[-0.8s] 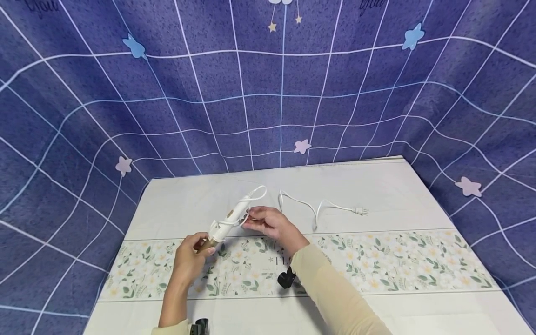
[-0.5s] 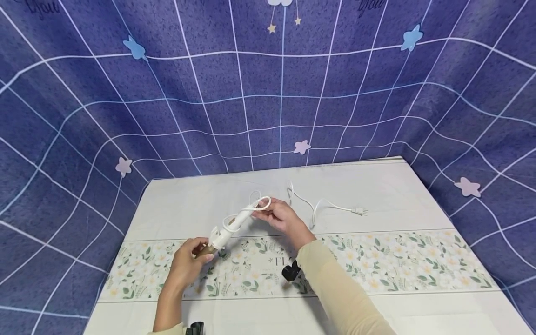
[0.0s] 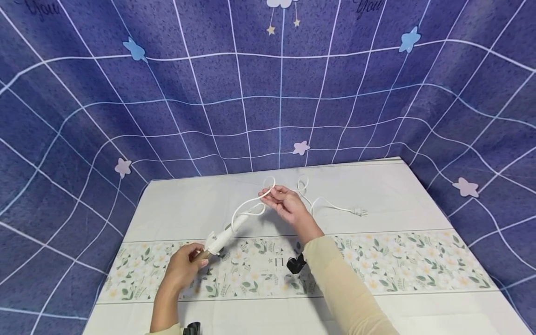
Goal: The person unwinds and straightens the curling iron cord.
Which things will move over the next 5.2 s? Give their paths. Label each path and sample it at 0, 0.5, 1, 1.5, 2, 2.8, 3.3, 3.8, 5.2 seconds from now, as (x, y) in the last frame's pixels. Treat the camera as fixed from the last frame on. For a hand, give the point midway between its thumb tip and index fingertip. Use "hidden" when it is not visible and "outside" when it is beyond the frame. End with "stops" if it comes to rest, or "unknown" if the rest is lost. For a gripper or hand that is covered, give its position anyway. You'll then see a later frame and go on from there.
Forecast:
white curling iron with cord: (223, 236) (211, 233) (213, 242) (200, 244) (183, 236) (177, 235) (176, 234) (176, 233) (159, 236)
left hand: (200, 254) (192, 252) (190, 256) (177, 261) (164, 260) (160, 258) (158, 258) (156, 258) (142, 261)
right hand: (266, 189) (274, 189) (282, 182) (289, 176) (286, 183) (275, 196) (274, 198) (274, 196) (309, 185)

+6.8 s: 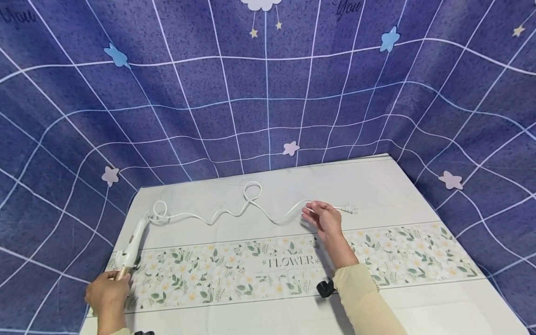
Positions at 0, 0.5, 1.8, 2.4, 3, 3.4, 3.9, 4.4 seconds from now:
right hand: (306, 203) (303, 205) (297, 199) (335, 195) (357, 199) (362, 201) (358, 202) (353, 202)

